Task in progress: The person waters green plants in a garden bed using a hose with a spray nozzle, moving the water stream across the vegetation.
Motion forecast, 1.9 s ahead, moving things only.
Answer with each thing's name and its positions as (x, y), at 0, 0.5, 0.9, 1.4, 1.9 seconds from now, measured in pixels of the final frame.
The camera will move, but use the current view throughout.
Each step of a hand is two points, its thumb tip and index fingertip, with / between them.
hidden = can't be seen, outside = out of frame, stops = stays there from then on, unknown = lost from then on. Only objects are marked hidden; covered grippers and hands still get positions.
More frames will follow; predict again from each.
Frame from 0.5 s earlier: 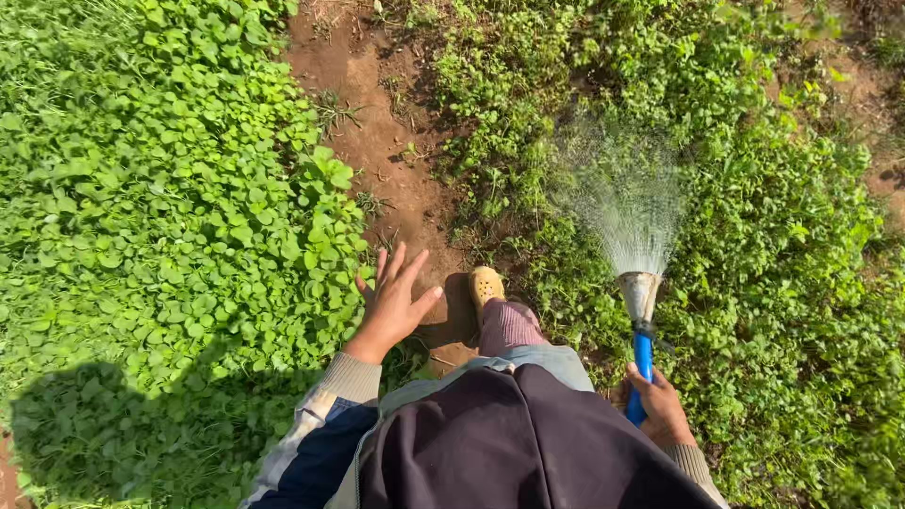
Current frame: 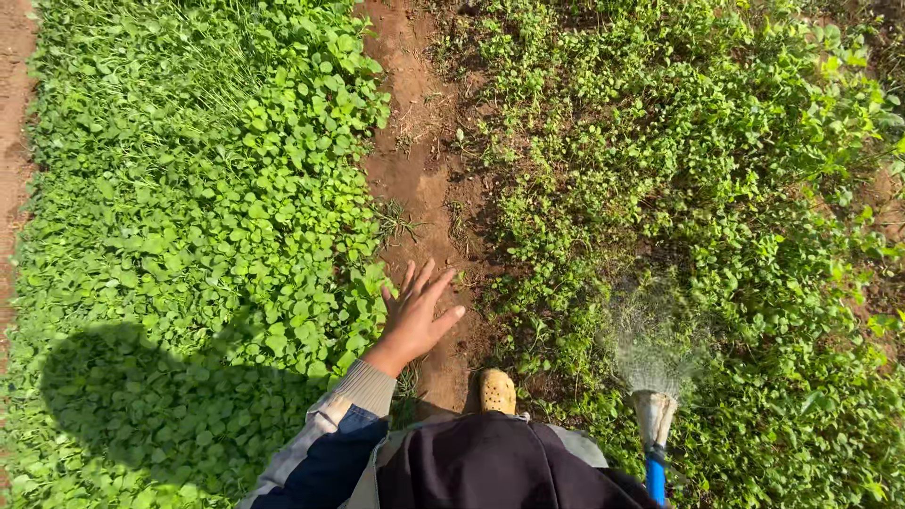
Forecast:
blue hose with metal spray nozzle: (655, 452) (579, 209) (516, 37) outside outside
left hand: (462, 314)/(452, 274) (394, 152)/(381, 123) (372, 18)/outside outside outside
right hand: (617, 453)/(611, 457) (571, 236)/(569, 254) (511, 60)/(508, 74) outside outside

